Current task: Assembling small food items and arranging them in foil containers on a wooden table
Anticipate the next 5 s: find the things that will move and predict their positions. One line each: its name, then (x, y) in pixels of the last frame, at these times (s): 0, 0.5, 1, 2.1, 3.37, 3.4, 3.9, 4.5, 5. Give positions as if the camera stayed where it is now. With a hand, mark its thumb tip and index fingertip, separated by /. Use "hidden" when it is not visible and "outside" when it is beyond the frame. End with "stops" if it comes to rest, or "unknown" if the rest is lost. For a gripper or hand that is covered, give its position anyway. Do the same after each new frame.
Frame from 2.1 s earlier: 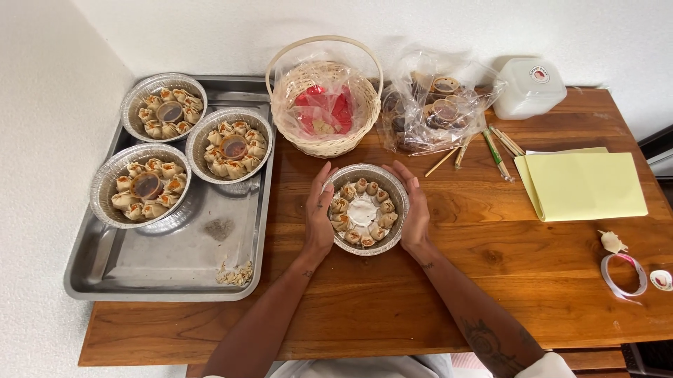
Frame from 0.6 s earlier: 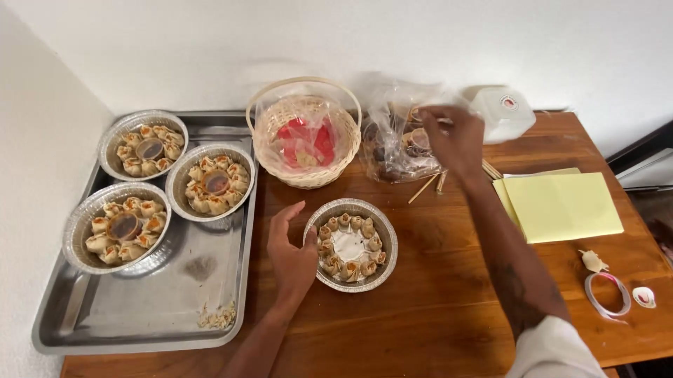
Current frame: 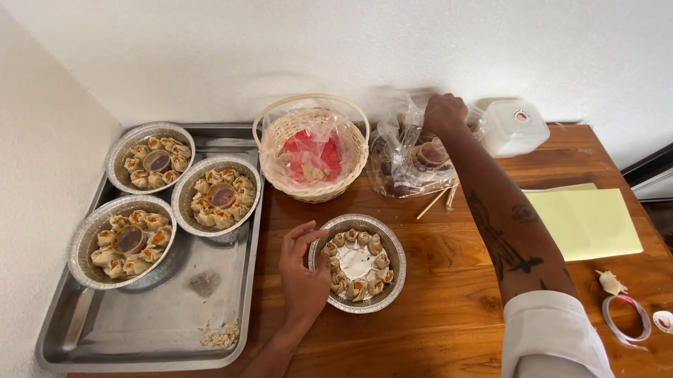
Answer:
small plastic sauce cup: (440, 124) (440, 125) (398, 242) (373, 273) (358, 267) stops
left hand: (327, 252)/(327, 233) (323, 252)/(328, 237) (332, 250)/(323, 224) (370, 273)/(372, 258) (336, 242)/(335, 255) (332, 240)/(334, 258) (351, 260)/(349, 264) (348, 258)/(348, 248) (346, 261)/(347, 249)
right hand: (427, 134)/(437, 114) (426, 119)/(441, 115) (380, 254)/(390, 202) (359, 286)/(372, 274) (357, 273)/(368, 266) (355, 274)/(367, 267) (358, 273)/(367, 262) (359, 276)/(362, 269) (365, 270)/(363, 265)

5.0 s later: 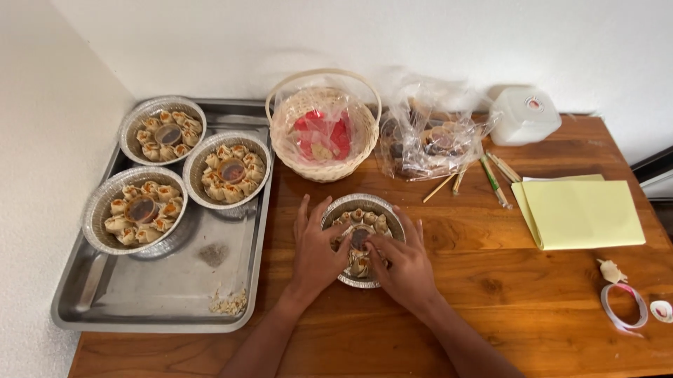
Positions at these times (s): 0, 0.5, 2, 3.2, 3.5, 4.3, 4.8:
left hand: (349, 237)/(350, 226) (360, 243)/(366, 200) (350, 234)/(350, 197) (344, 224)/(331, 193) (350, 229)/(348, 194) (349, 234)/(352, 205) (345, 228)/(347, 200)
right hand: (367, 247)/(366, 242) (366, 242)/(381, 202) (372, 231)/(388, 199) (357, 239)/(367, 201) (351, 238)/(369, 199) (378, 227)/(382, 220) (399, 214)/(397, 211)

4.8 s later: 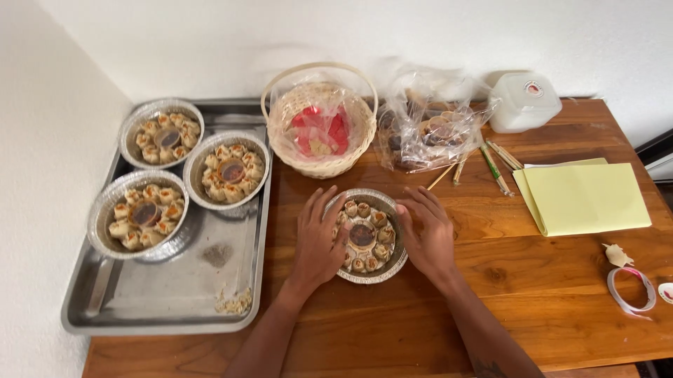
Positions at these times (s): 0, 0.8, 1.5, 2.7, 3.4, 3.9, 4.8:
left hand: (346, 223)/(347, 195) (350, 224)/(354, 195) (325, 211)/(322, 183) (310, 217)/(312, 196) (310, 217)/(312, 198) (307, 217)/(312, 198) (298, 217)/(309, 198)
right hand: (399, 207)/(397, 203) (392, 224)/(389, 199) (393, 216)/(395, 192) (406, 224)/(380, 217) (404, 252)/(376, 249) (388, 259)/(359, 261) (355, 246)/(327, 235)

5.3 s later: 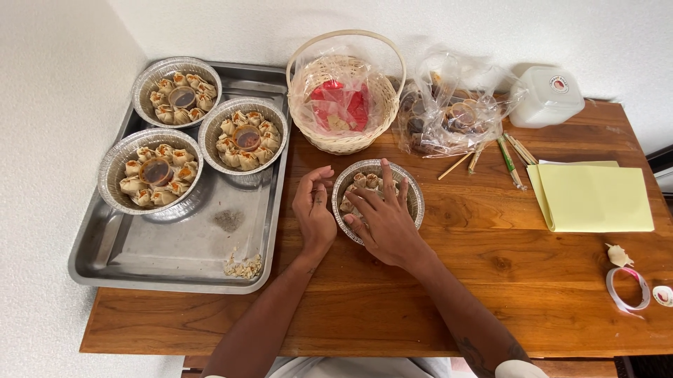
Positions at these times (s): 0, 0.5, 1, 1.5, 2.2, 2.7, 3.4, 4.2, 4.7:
round foil container of dumplings: (377, 203) (377, 203) (379, 205) (378, 205) (358, 210) (228, 235) (211, 233) (212, 237) (217, 238)
left hand: (321, 189)/(331, 170) (323, 188)/(332, 169) (369, 198)/(374, 174) (359, 193)/(357, 157) (316, 199)/(304, 165) (164, 242)/(158, 219) (165, 237)/(152, 221) (180, 263)/(128, 247) (193, 261)/(157, 239)
right hand: (345, 218)/(346, 196) (354, 205)/(355, 178) (375, 202)/(379, 169) (389, 192)/(390, 164) (413, 184)/(401, 161) (254, 191)/(244, 168) (228, 176)/(236, 149) (275, 219)/(244, 194) (300, 236)/(266, 216)

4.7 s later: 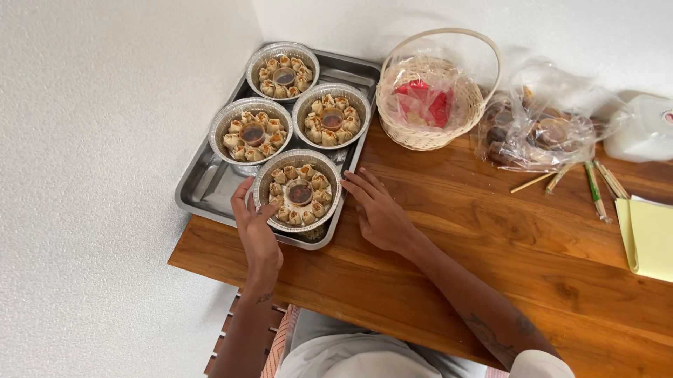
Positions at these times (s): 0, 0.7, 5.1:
left hand: (275, 205)/(251, 180) (328, 250)/(329, 247) unknown
right hand: (363, 210)/(339, 184) (419, 246)/(416, 241) (243, 136)/(232, 142)

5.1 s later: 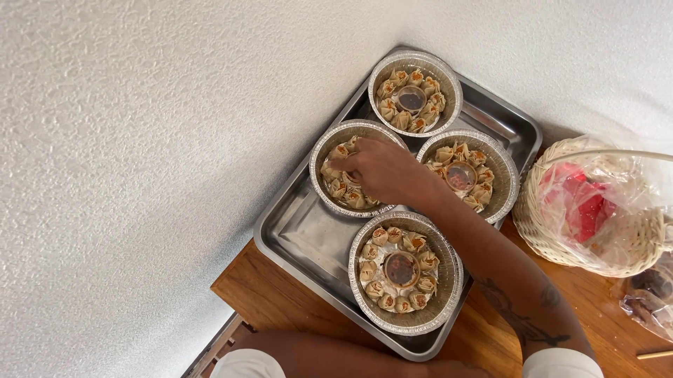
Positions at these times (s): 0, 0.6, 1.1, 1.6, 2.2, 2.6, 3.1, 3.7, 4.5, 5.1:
right hand: (351, 168)/(332, 166) (355, 191)/(347, 194) (379, 191)/(375, 210) (395, 196)/(371, 198) (349, 174)/(354, 166) (354, 182)/(358, 175) (457, 227)/(458, 218) (468, 271)/(465, 259) (460, 281)/(462, 262) (480, 235)/(478, 233)

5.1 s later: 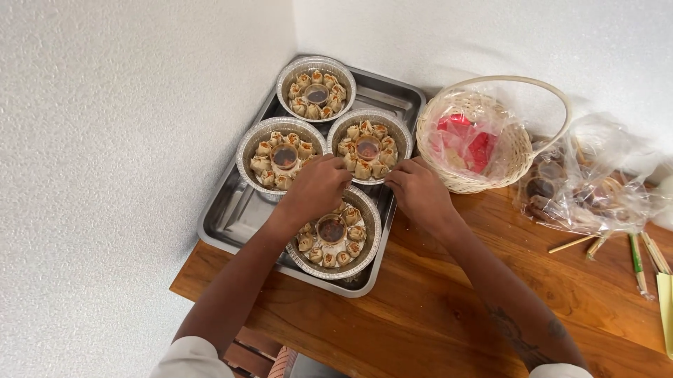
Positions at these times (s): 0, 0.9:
left hand: (349, 183)/(349, 185) (302, 146)/(321, 134)
right hand: (390, 184)/(388, 183) (399, 162)/(402, 145)

